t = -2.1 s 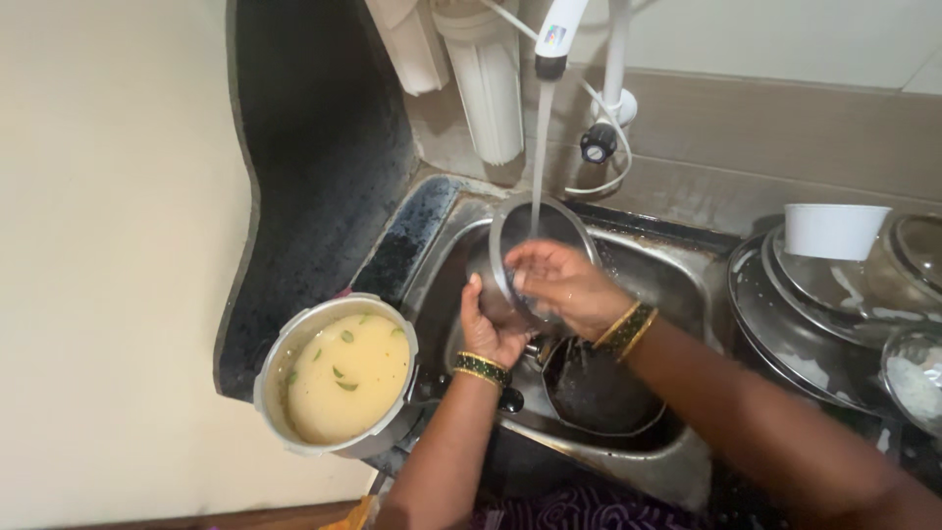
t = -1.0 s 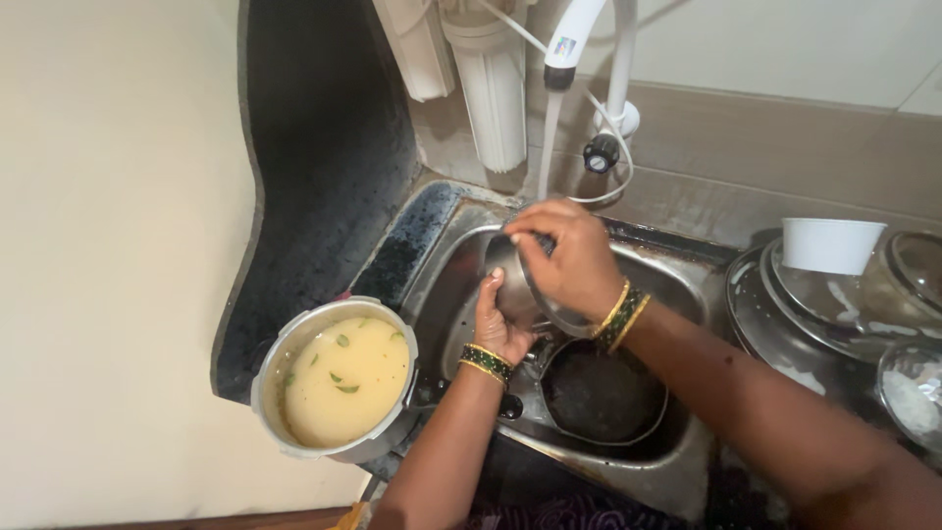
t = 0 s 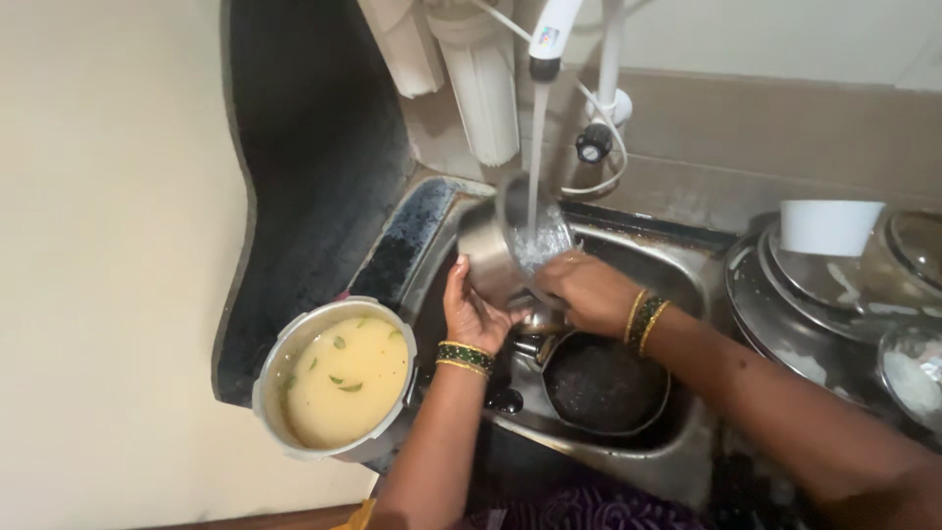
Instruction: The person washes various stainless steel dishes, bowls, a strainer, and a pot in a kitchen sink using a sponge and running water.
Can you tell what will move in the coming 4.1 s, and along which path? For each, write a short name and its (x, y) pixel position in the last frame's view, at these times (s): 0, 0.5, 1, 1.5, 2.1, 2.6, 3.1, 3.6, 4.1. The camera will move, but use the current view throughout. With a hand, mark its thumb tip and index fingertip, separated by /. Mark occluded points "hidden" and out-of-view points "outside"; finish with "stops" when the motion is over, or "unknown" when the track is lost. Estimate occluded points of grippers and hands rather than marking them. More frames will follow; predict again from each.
small rimmed steel pot: (514, 249) (551, 263) (543, 299) (526, 297) (539, 287) (675, 385) (834, 492) (848, 523) (640, 393)
black tap knob: (593, 143) (593, 143) (593, 143) (579, 146) (617, 134) stops
left hand: (464, 262)/(494, 253) (481, 270)/(518, 260) (478, 265)/(489, 279) (478, 278)/(490, 296) (452, 282)/(484, 285) (656, 381)/(644, 370) outside outside (580, 365)/(597, 368)
right hand: (541, 314)/(532, 296) (613, 217)/(583, 226) (587, 261)/(595, 244) (581, 125)/(583, 151) (639, 258)/(628, 265) (850, 522)/(826, 512) outside outside outside

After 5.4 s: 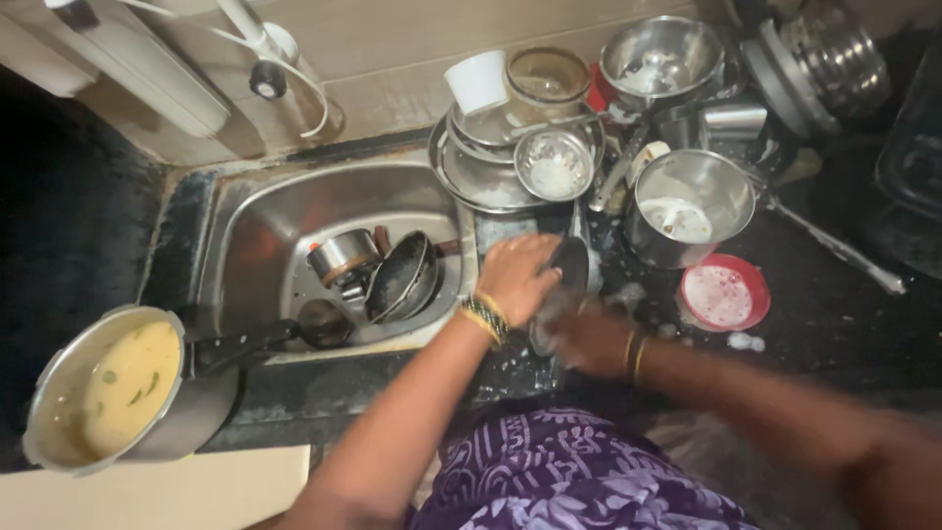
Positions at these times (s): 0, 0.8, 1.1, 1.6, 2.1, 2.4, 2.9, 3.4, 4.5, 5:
small rimmed steel pot: (551, 289) (549, 285) (539, 281) (540, 292) (535, 279) (531, 286) (539, 290) (536, 287) (527, 280) (540, 284)
soapy scrubbing sponge: (553, 314) hidden hidden (566, 249) (546, 317) hidden hidden hidden hidden hidden
left hand: (556, 272)/(556, 233) (535, 273)/(542, 239) (531, 272)/(533, 234) (531, 262)/(535, 228) (533, 269)/(521, 226) (527, 268)/(517, 235) (538, 273)/(536, 243) (534, 276)/(523, 239) (523, 267)/(504, 236) (523, 268)/(510, 233)
right hand: (556, 330)/(542, 312) (500, 309)/(489, 281) (500, 304)/(489, 290) (572, 296)/(545, 266) (533, 335)/(526, 318) (512, 339)/(498, 328) (526, 360)/(505, 342) (501, 324)/(490, 309) (515, 317)/(505, 303) (506, 320)/(501, 309)

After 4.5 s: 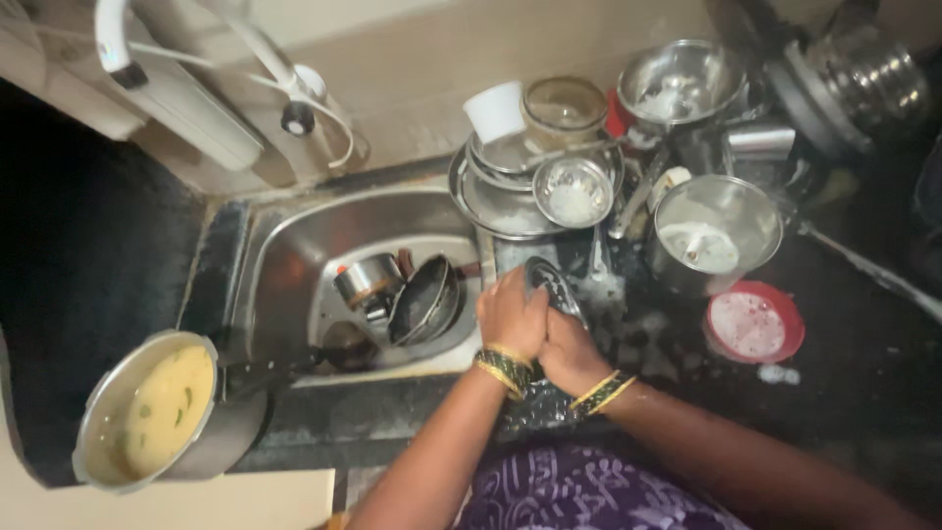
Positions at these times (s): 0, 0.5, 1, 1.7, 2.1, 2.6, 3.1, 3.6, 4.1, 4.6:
small rimmed steel pot: (548, 306) (560, 311) (560, 315) (556, 315) (574, 308) (569, 317) (565, 318) (558, 327) (559, 316) (555, 310)
soapy scrubbing sponge: hidden hidden hidden hidden (566, 351) (562, 339) (556, 345) (550, 350) (549, 345) (577, 317)
left hand: (542, 294)/(523, 264) (542, 295)/(528, 261) (544, 300)/(542, 268) (543, 304)/(540, 270) (568, 303)/(563, 267) (563, 294)/(557, 263) (560, 293)/(543, 265) (541, 295)/(538, 272) (552, 289)/(543, 267) (562, 297)/(541, 265)
right hand: (536, 345)/(526, 331) (528, 349)/(522, 337) (522, 337)/(512, 327) (522, 340)/(506, 325) (543, 352)/(521, 330) (545, 330)/(533, 332) (531, 368)/(523, 344) (547, 372)/(549, 367) (537, 351)/(524, 354) (531, 367)/(519, 340)

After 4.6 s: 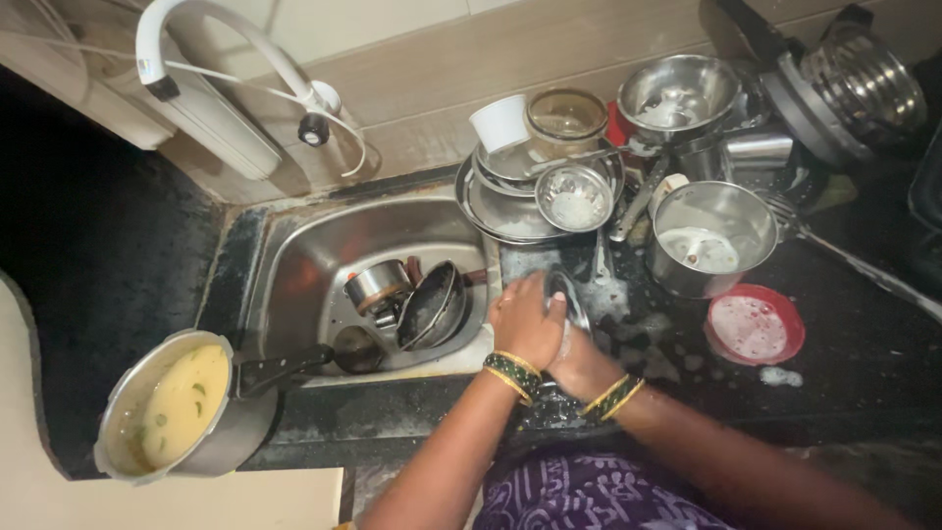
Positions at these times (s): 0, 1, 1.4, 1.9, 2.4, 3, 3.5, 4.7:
small rimmed steel pot: (553, 314) (550, 341) (551, 300) (527, 300) (527, 300) (535, 282) (524, 292) (455, 279)
soapy scrubbing sponge: (575, 322) (638, 257) (552, 292) (536, 316) (551, 342) (545, 259) (536, 348) (482, 259)
left hand: (560, 301)/(541, 270) (541, 318)/(531, 322) (493, 279)/(525, 302) (468, 274)/(525, 278) (471, 257)/(531, 272) (471, 275)/(504, 307) (460, 281)/(495, 297) (401, 272)/(432, 252)
right hand: (528, 368)/(517, 341) (636, 252)/(620, 231) (533, 349)/(539, 285) (523, 390)/(520, 340) (535, 386)/(528, 343) (528, 342)/(535, 290) (523, 393)/(516, 362) (478, 295)/(462, 242)

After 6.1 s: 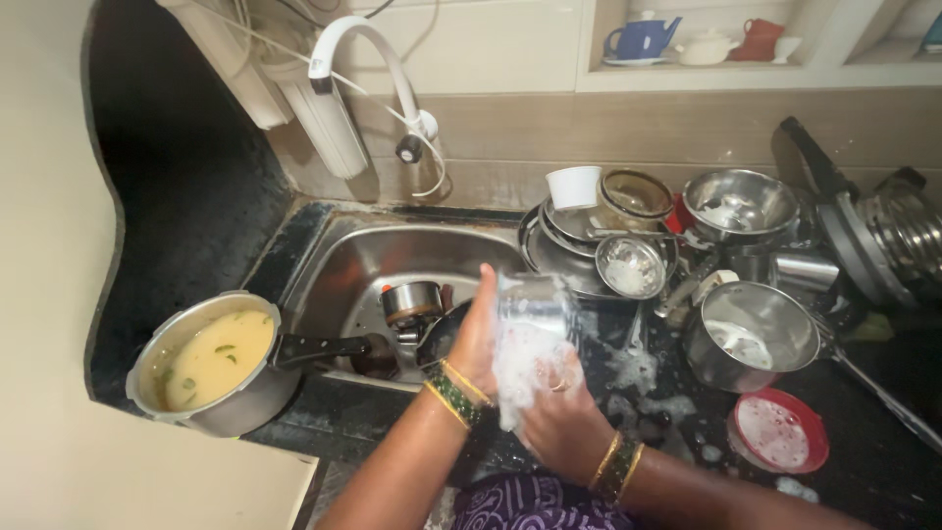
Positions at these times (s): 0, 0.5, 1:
small rimmed steel pot: (534, 327) (563, 325) (550, 410)
soapy scrubbing sponge: (527, 365) (606, 336) (599, 384)
left hand: (498, 276)/(551, 292) (537, 317)/(551, 315) (544, 368)/(548, 362)
right hand: (517, 422)/(525, 373) (613, 292)/(570, 287) (588, 390)/(573, 377)

